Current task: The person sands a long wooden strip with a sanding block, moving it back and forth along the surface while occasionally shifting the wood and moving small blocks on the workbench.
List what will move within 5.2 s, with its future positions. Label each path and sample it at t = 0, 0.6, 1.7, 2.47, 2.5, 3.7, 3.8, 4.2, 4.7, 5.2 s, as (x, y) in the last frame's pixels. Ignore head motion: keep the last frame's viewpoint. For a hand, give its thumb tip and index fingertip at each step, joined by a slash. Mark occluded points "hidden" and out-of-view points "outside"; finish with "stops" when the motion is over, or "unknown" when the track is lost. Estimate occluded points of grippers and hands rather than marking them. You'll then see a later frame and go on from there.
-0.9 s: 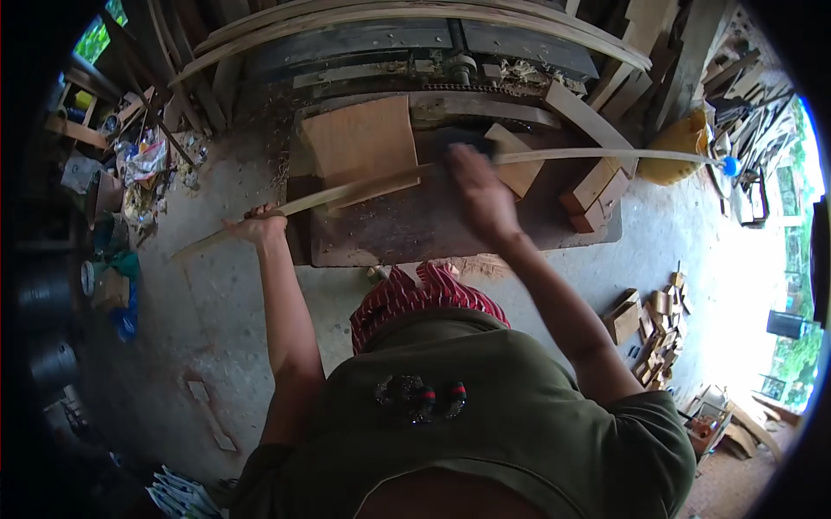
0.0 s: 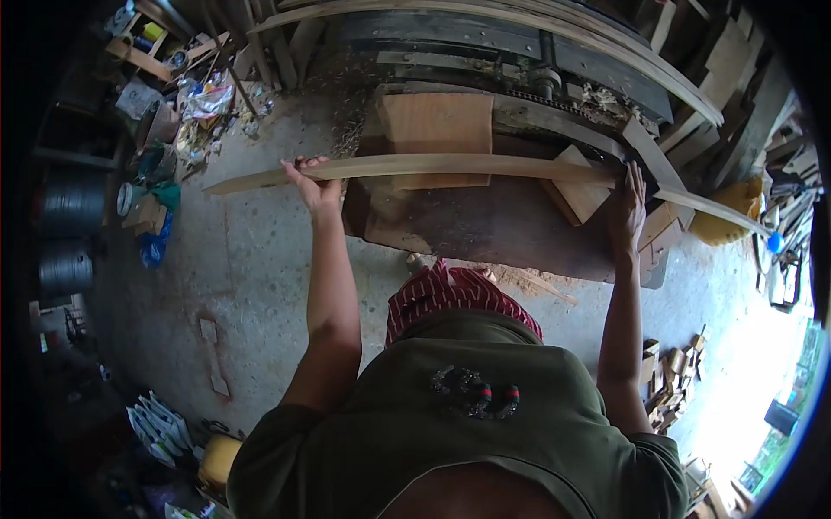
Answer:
long wooden strip: (454, 163) (464, 160) (425, 160) (480, 163) (482, 163) (480, 176) (479, 176) (474, 172) stops
dark sanding block: (632, 182) (499, 161) (361, 151) (573, 169) (592, 170) (594, 169) (553, 167) (575, 167) (586, 167) (601, 163)
left hand: (278, 162)/(299, 165) (278, 162)/(300, 160) (268, 168)/(287, 159) (307, 163)/(333, 155) (305, 164)/(333, 156) (289, 176)/(313, 178) (315, 167)/(342, 170) (340, 154)/(367, 165) (326, 158)/(341, 166) (364, 143)/(373, 161)
right hand: (622, 181)/(629, 161) (506, 189)/(497, 159) (380, 177)/(362, 150) (560, 192)/(560, 160) (578, 195)/(582, 163) (583, 190)/(587, 159) (555, 195)/(550, 162) (566, 189)/(567, 161) (577, 190)/(579, 159) (585, 186)/(591, 154)

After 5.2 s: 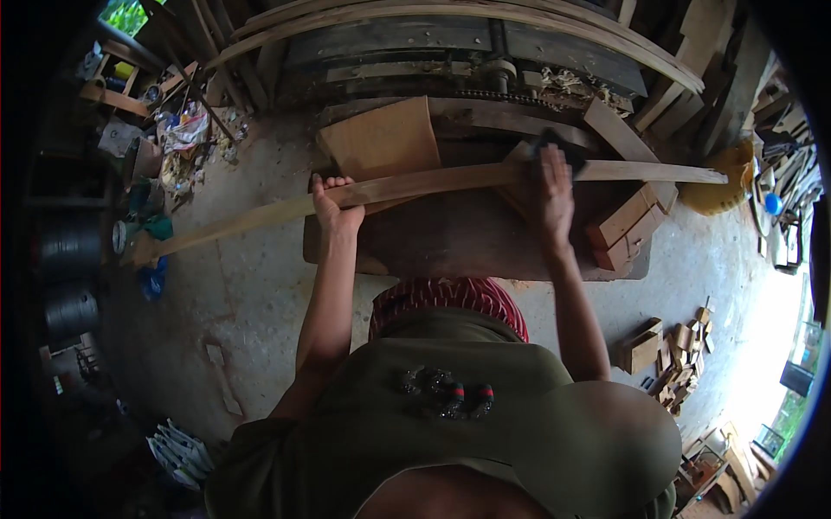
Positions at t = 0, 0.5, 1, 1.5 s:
long wooden strip: (422, 182) (419, 181) (410, 180) (399, 179)
dark sanding block: (556, 158) (529, 158) (539, 162) (595, 163)
left hand: (312, 174)/(322, 191) (298, 184)/(310, 196) (266, 190)/(274, 206) (297, 175)/(307, 188)
right hand: (541, 185)/(543, 150) (522, 186)/(520, 151) (534, 192)/(535, 159) (581, 181)/(590, 150)

